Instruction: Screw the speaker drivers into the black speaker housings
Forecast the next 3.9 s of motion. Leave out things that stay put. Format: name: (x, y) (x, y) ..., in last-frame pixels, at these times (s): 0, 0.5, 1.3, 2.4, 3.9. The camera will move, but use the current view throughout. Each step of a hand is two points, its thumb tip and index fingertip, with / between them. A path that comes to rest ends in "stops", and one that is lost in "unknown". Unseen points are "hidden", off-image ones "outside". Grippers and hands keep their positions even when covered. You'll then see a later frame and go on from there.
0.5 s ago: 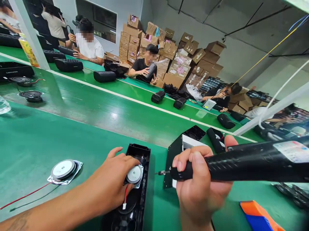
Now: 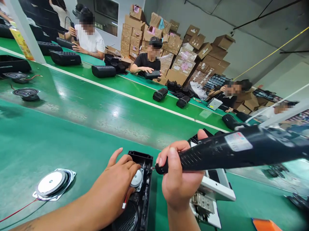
small silver speaker driver: (137, 178) (137, 178) (138, 179) (136, 178) (150, 201)
black electric screwdriver: (225, 152) (193, 145) (182, 145) outside outside
left hand: (128, 190)/(142, 176) (127, 187)/(139, 179) (126, 189)/(139, 179) (129, 182)/(141, 173) (137, 210)/(150, 196)
right hand: (172, 145)/(201, 132) (160, 145)/(182, 131) (153, 149)/(173, 135) (220, 194)/(217, 197) (190, 213)/(231, 203)

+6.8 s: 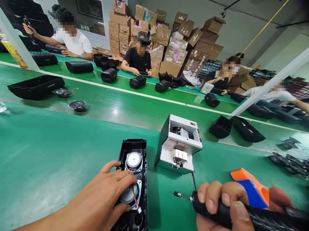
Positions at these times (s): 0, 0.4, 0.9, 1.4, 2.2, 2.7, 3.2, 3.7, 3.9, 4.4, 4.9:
large silver speaker driver: (129, 193) (134, 190) (134, 189) (131, 187) (132, 186) (135, 188) (135, 188) (134, 190) stops
black electric screwdriver: (256, 219) (244, 196) (256, 170) (212, 180) (192, 160) (177, 164) (270, 191) (255, 152) (248, 147) (201, 205) (180, 214)
left hand: (119, 204)/(135, 192) (123, 209)/(136, 196) (123, 200)/(137, 185) (122, 204)/(141, 191) (125, 200)/(143, 190) (125, 197)/(142, 188) (125, 193)/(138, 189) (126, 197)/(137, 194) (125, 197)/(138, 195) (123, 203)/(137, 198) (125, 204)/(137, 200)
right hand: (229, 189)/(265, 187) (218, 170)/(264, 165) (197, 147)/(235, 137) (177, 153)/(204, 135) (151, 160)/(169, 143) (141, 166)/(147, 165) (199, 160)/(203, 164) (194, 144)/(227, 133) (191, 141)/(223, 129) (189, 196)/(197, 226) (163, 203)/(165, 221)

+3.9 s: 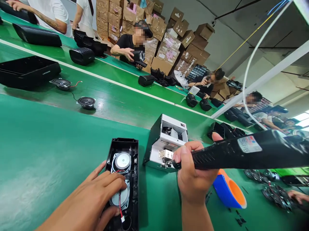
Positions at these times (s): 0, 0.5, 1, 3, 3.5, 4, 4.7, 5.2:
small silver speaker driver: (122, 162) (122, 162) (122, 162) (100, 174) (100, 175) (100, 175) (107, 176) (113, 177)
large silver speaker driver: (120, 194) (122, 196) (122, 196) (123, 186) (124, 188) (124, 188) (120, 191) (76, 203)
black speaker housing: (121, 186) (121, 186) (121, 186) (107, 185) (108, 187) (108, 187) (108, 189) (83, 197)
black electric screwdriver: (234, 153) (195, 212) (172, 219) (225, 205) (174, 215) (169, 214) (163, 224) (256, 189)
left hand: (109, 201)/(124, 197) (107, 208)/(123, 201) (109, 209)/(123, 203) (95, 212)/(119, 183) (108, 222)/(121, 190) (109, 225)/(121, 190) (114, 176)/(125, 166) (94, 156)/(113, 148)
right hand: (184, 144)/(213, 134) (185, 204)/outside (155, 210)/(156, 227) (199, 181)/(207, 196) (152, 208)/(153, 220) (144, 208)/(148, 219) (131, 214)/(152, 207) (197, 156)/(259, 155)

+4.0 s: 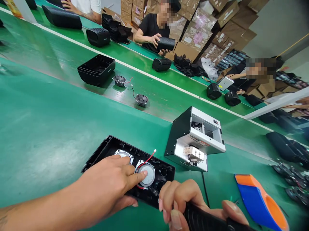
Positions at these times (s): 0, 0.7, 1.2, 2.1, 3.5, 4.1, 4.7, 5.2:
small silver speaker driver: (124, 158) (131, 160) (137, 162) (145, 161) stops
large silver speaker driver: (146, 175) (146, 178) (107, 178) (138, 197) stops
black speaker housing: (131, 170) (135, 174) (112, 174) (141, 185) stops
black electric screwdriver: (205, 220) outside outside hidden (219, 194) outside outside (248, 210)
left hand: (132, 202)/(143, 176) (140, 163)/(150, 155) (121, 140)/(137, 135) (128, 178)/(144, 153) (126, 168)/(139, 150) (125, 164)/(140, 148) (125, 171)/(142, 149) (122, 166)/(142, 149)
right hand: (175, 204)/(177, 215) (165, 207)/(195, 211) (254, 165)/outside unknown

